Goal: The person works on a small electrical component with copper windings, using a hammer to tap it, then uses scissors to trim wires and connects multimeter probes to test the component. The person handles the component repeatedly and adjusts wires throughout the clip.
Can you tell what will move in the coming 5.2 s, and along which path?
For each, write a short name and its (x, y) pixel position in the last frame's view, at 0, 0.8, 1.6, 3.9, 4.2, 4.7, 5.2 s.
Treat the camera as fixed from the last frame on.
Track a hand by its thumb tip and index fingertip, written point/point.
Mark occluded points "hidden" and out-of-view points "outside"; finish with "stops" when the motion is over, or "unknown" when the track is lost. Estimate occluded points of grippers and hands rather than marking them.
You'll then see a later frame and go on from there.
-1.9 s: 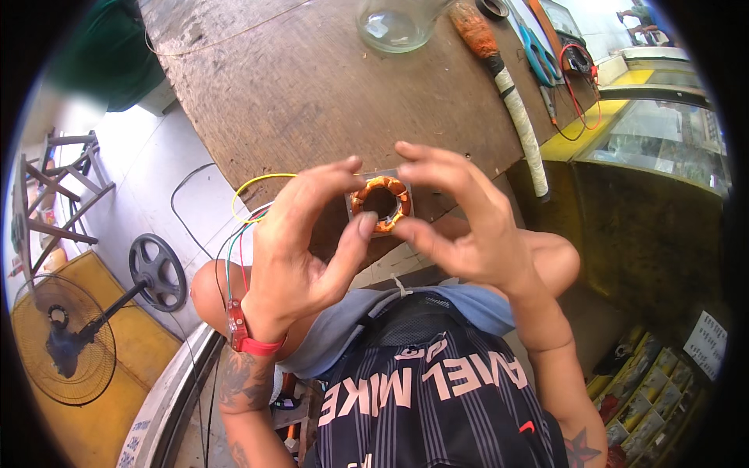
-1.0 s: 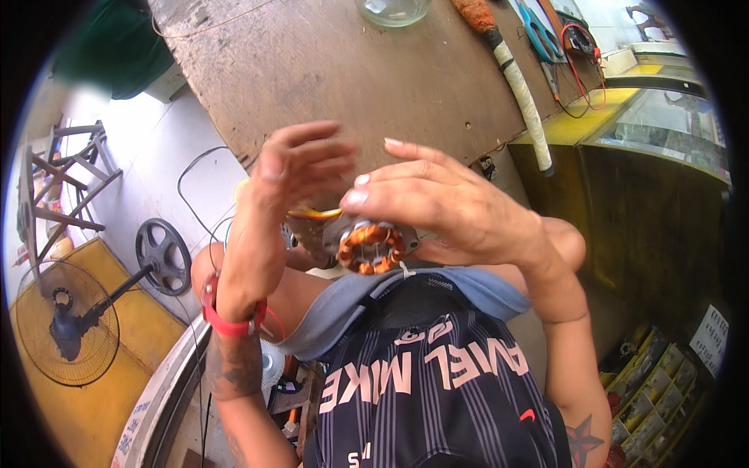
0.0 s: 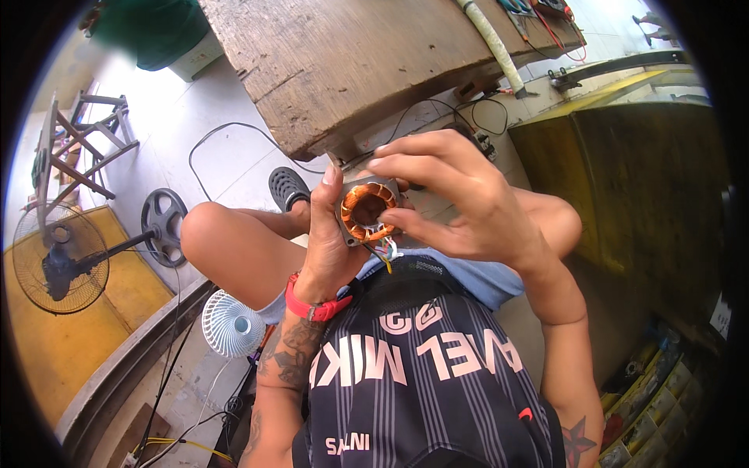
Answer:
copper-wound motor stator with colored wires: (369, 211) (361, 219) (363, 207) (333, 12) stops
blue-handled scissors: (515, 6) hidden hidden (431, 135) (368, 146) (352, 108) (386, 83)
left hand: (309, 167)/(394, 178) (297, 176)/(391, 196) (305, 174)/(391, 187) (260, 49)/(272, 35) (292, 58)/(282, 48) (304, 54)/(306, 50) (317, 59)/(318, 50)
right hand: (393, 216)/(388, 182) (477, 136)/(450, 134) (461, 151)/(440, 152) (427, 175)/(403, 136) (341, 215)/(367, 165) (318, 173)/(358, 124) (358, 127)/(396, 89)

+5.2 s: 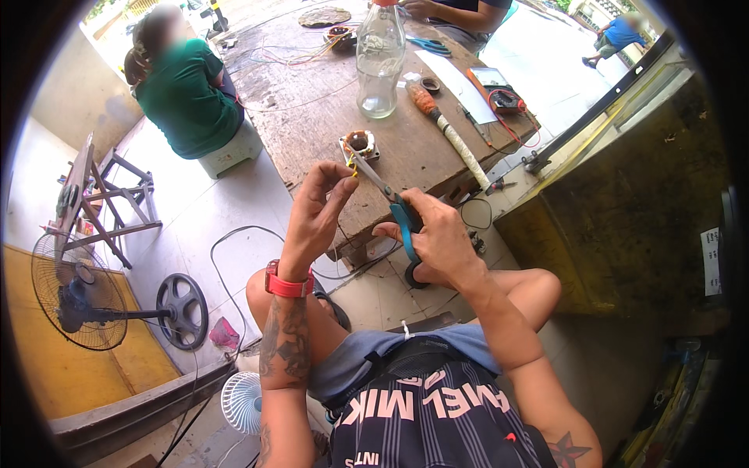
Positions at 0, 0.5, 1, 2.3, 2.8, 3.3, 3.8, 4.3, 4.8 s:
blue-handled scissors: (394, 200) (393, 189) (389, 187) (379, 181) (379, 182) (377, 187) (381, 189) (442, 174) (430, 156)
left hand: (350, 183)/(349, 176) (354, 184)/(353, 174) (353, 183)/(354, 175) (342, 178)/(348, 176) (343, 177)/(351, 179) (340, 180)/(349, 179) (361, 178)/(353, 183) (361, 179)/(345, 192) (342, 188)/(328, 180)
right hand: (378, 232)/(402, 204) (403, 206)/(409, 187) (403, 211)/(404, 190) (394, 200)/(395, 178) (397, 199)/(396, 184) (388, 204)/(389, 184) (386, 212)/(391, 192) (434, 201)/(457, 177) (444, 179)/(450, 156)

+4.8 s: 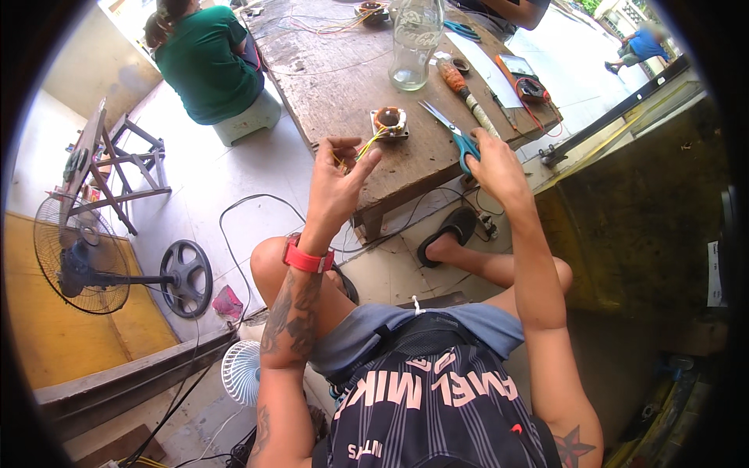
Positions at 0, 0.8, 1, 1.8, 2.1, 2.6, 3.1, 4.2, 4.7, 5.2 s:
blue-handled scissors: (456, 133) (462, 134) (462, 134) (456, 130) (476, 130) (424, 158) (417, 160) (408, 159) (404, 159) (398, 157)
left hand: (371, 151)/(356, 144) (377, 176)/(352, 162) (338, 207)/(337, 206) (280, 209)/(298, 213) (380, 137)/(398, 128) (381, 145)/(383, 142) (381, 150)/(382, 144) (370, 154)/(372, 150) (366, 149)/(370, 145) (360, 150)/(369, 148)
right hand: (469, 156)/(476, 135) (408, 149)/(398, 122) (392, 138)/(390, 118) (465, 151)/(468, 137) (486, 148)/(490, 130) (413, 194)/(434, 161) (424, 181)/(428, 162) (410, 179)/(423, 160) (412, 180)/(417, 160) (407, 176)/(416, 153)

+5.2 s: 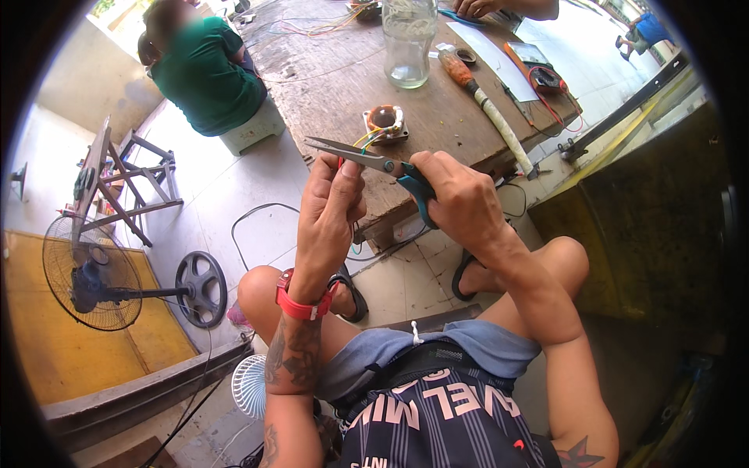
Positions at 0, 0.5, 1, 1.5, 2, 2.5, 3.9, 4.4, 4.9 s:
blue-handled scissors: (396, 168) (395, 173) (398, 170) (392, 170) (394, 173) (397, 169) (470, 117) stops
left hand: (348, 164)/(360, 161) (354, 171)/(352, 159) (353, 167)/(360, 158) (347, 167)/(351, 159) (359, 174)/(360, 164) (359, 172)/(365, 166) (361, 163)/(352, 159) (347, 143)/(345, 157) (358, 155)/(363, 152)
right hand: (409, 188)/(417, 161) (403, 197)/(418, 168) (414, 187)/(418, 168) (418, 190)/(416, 165) (412, 194)/(420, 169) (426, 181)/(422, 166) (374, 162)/(381, 170) (352, 157)/(370, 159) (371, 148)/(381, 147)

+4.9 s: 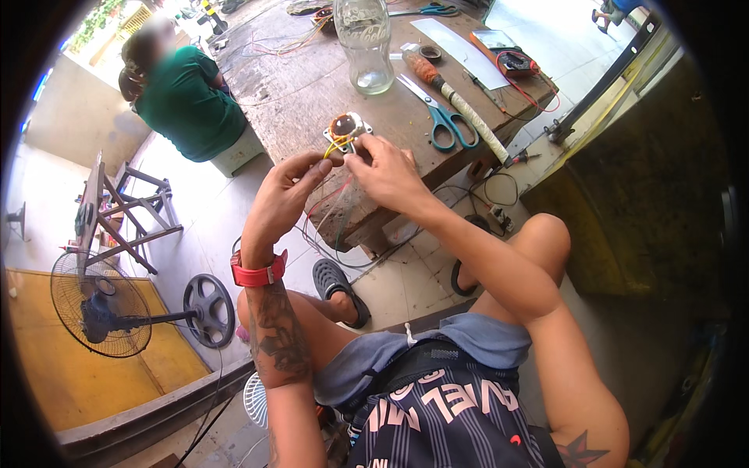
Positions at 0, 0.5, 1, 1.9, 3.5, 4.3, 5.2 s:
orange and black analog multimeter: (506, 54) (506, 54) (506, 54) (506, 54) (500, 51) hidden (422, 112)
red multimeter probe: hidden hidden hidden hidden hidden (570, 138) (381, 318)
left hand: (330, 167)/(336, 163) (341, 161)/(337, 157) (348, 169)/(342, 161) (341, 158)/(333, 155) (338, 191)/(323, 176) (608, 163)/(571, 120) (335, 193)/(362, 214)
right hand: (344, 158)/(356, 155) (358, 158)/(355, 170) (352, 148)/(350, 138) (348, 151)/(341, 150) (481, 56)/(514, 34) unknown

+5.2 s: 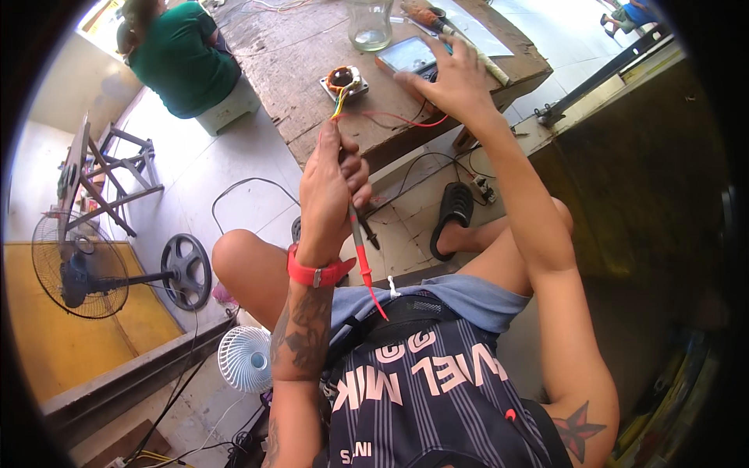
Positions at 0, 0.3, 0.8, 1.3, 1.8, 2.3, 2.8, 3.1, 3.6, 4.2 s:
red multimeter probe: (362, 255) (365, 230) (387, 239) (341, 198) (351, 174) (345, 192) (345, 207) (347, 210) (344, 147) (355, 139)
black multimeter probe: (367, 232) (382, 200) (400, 215) (371, 198) (430, 157) (422, 150) (428, 149) (429, 145) (426, 152) (417, 163)
left hand: (325, 126)/(350, 149) (323, 96)/(350, 115) (369, 109)/(391, 130) (343, 192)/(360, 175) (377, 162)/(375, 170) (349, 168)/(373, 168) (330, 177)/(355, 174) (330, 180)/(346, 175) (338, 148)/(343, 142) (353, 125)/(364, 122)
right hand: (403, 78)/(430, 36) (429, 167)/(421, 147) (403, 215)/(380, 222) (368, 209)/(367, 199) (410, 154)/(397, 165) (393, 143)/(376, 145) (404, 141)/(384, 148) (407, 133)/(388, 148) (399, 140)/(389, 155) (390, 155)/(383, 168)

